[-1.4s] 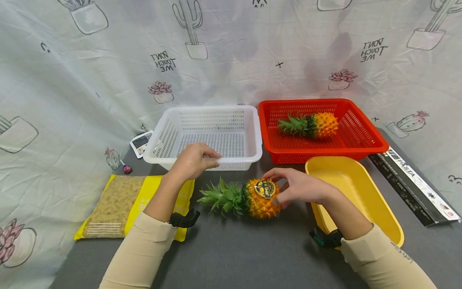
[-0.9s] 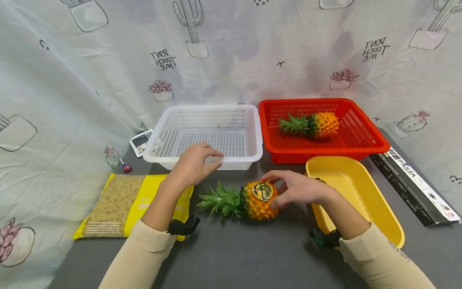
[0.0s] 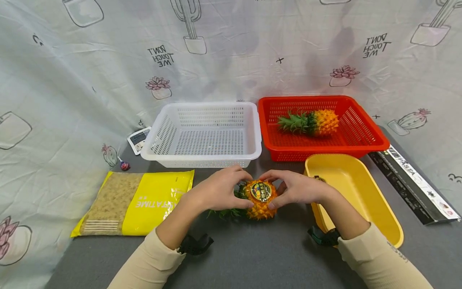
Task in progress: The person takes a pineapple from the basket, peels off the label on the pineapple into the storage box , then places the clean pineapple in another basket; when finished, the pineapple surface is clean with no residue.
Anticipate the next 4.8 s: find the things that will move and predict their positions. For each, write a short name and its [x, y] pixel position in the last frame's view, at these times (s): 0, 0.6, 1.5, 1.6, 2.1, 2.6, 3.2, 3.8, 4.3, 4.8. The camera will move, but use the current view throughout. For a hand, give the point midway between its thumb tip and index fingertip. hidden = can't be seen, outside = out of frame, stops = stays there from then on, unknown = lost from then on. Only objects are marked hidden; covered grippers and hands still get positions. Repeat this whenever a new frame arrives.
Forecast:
round yellow and black label: [261, 191] [262, 195] [262, 196] [262, 195] [264, 195] [279, 192] [309, 189] [331, 184] [340, 184] [338, 183]
right hand: [262, 195] [263, 185] [263, 190] [263, 189] [263, 187] [279, 183] [311, 181] [333, 177] [338, 177] [336, 178]

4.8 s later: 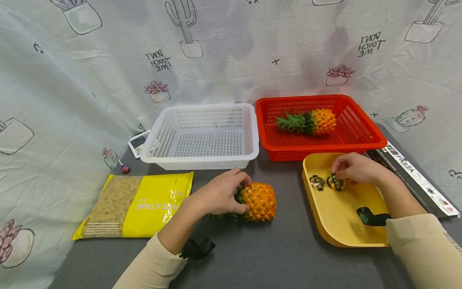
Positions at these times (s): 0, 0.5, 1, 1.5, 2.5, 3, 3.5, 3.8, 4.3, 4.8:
left hand: [248, 199] [248, 199] [248, 200] [247, 199] [247, 199] [247, 198] [246, 197] [245, 196] [245, 196] [241, 181]
right hand: [334, 177] [338, 177] [334, 180] [330, 175] [287, 173] [265, 189] [255, 196] [254, 198] stops

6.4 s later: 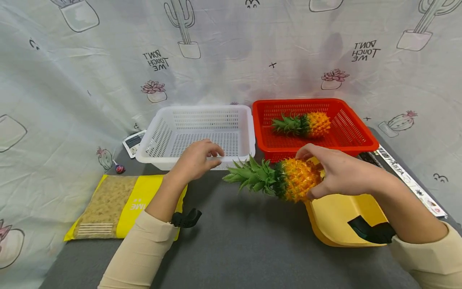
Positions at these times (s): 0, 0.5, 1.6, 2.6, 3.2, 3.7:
small pineapple with green crown: [286, 179] [306, 157] [323, 131] [314, 137] stops
right hand: [301, 179] [318, 154] [338, 126] [325, 133] [325, 134] [326, 138]

